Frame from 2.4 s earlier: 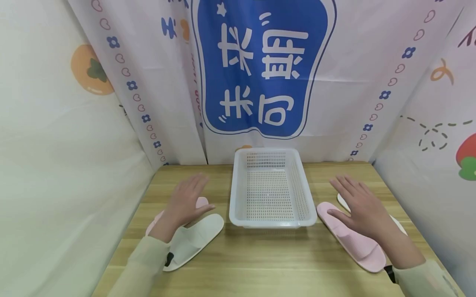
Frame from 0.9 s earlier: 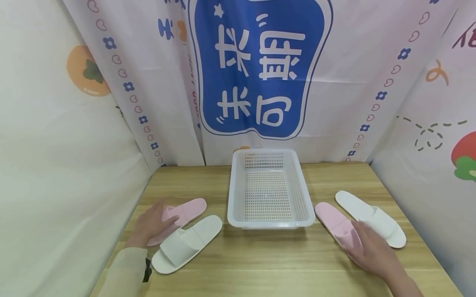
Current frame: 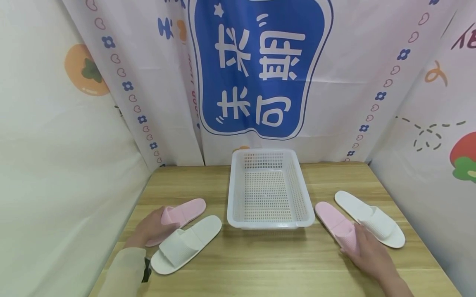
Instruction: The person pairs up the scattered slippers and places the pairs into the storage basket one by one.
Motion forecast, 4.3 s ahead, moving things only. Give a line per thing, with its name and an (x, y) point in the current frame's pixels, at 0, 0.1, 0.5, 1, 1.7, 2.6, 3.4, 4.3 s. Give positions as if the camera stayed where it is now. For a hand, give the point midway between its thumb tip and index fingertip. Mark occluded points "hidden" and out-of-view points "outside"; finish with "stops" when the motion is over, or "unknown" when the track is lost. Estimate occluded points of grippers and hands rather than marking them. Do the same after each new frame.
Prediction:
pink slipper: (176, 219) (176, 218) (175, 218) (175, 219) (176, 218) (175, 210) (180, 200) (187, 194)
pink slipper: (344, 232) (344, 232) (344, 232) (344, 232) (345, 232) (346, 230) (352, 213) (354, 196)
left hand: (169, 216) (170, 216) (170, 218) (171, 219) (171, 218) (166, 213) (166, 202) (172, 197)
right hand: (341, 237) (341, 236) (340, 237) (341, 236) (341, 236) (344, 236) (353, 223) (357, 205)

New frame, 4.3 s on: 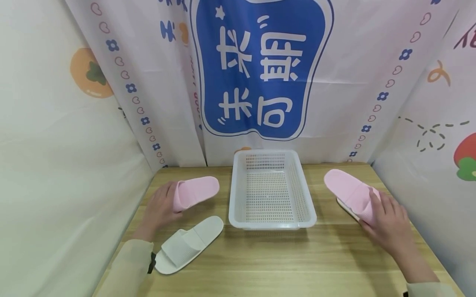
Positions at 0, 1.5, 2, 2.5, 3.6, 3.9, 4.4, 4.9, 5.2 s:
pink slipper: (189, 194) (203, 189) (211, 188) (219, 188) (235, 187) (238, 186) (242, 186) stops
pink slipper: (356, 196) (345, 184) (339, 181) (332, 181) (315, 184) (308, 185) (300, 186) (291, 189) (288, 190)
left hand: (174, 197) (189, 191) (196, 189) (203, 188) (217, 187) (219, 187) (223, 186) (228, 187) (231, 187)
right hand: (359, 205) (350, 192) (346, 190) (338, 189) (322, 192) (315, 192) (306, 195) (299, 197) (296, 198)

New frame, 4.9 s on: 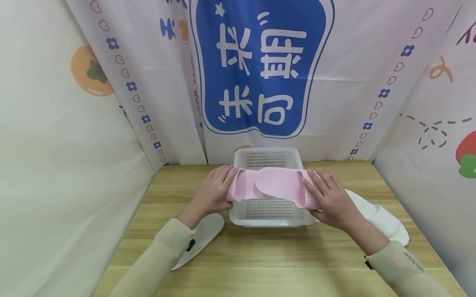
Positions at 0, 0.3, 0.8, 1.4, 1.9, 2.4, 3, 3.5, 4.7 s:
pink slipper: (245, 185) (246, 185) (245, 186) (247, 187) (249, 188) (251, 188) (254, 189) (256, 190) (258, 192)
pink slipper: (292, 186) (288, 188) (284, 189) (281, 190) (280, 191) (279, 191) stops
left hand: (229, 185) (232, 185) (237, 186) (241, 187) (244, 187) (246, 188) (248, 188) (250, 189) (252, 190)
right hand: (299, 194) (296, 195) (291, 197) (287, 197) (284, 197) (282, 198) (280, 198) (278, 198) (272, 199)

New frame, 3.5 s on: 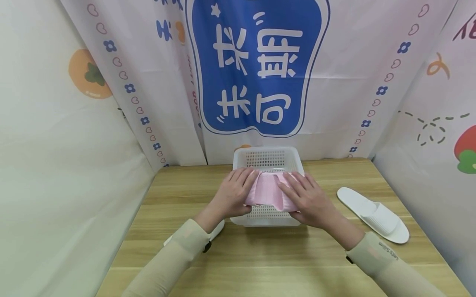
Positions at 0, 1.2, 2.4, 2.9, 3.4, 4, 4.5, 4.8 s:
right hand: (276, 197) (271, 198) (271, 199) (269, 198) (272, 206) (274, 211) stops

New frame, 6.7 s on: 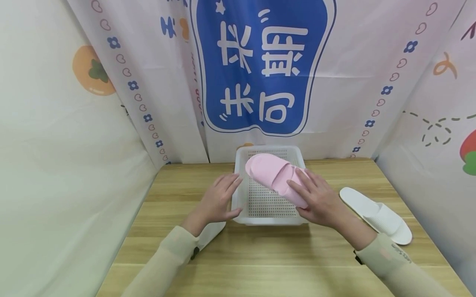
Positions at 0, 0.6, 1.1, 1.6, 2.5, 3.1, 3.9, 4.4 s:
pink slipper: (269, 171) (273, 167) (273, 162) (272, 161) (277, 158) (280, 159) (282, 163) (282, 166)
pink slipper: (286, 183) (288, 181) (286, 176) (283, 173) (284, 173) (284, 173) (284, 176) (284, 179)
right hand: (287, 195) (286, 190) (282, 184) (277, 181) (272, 177) (271, 177) (270, 180) (269, 182)

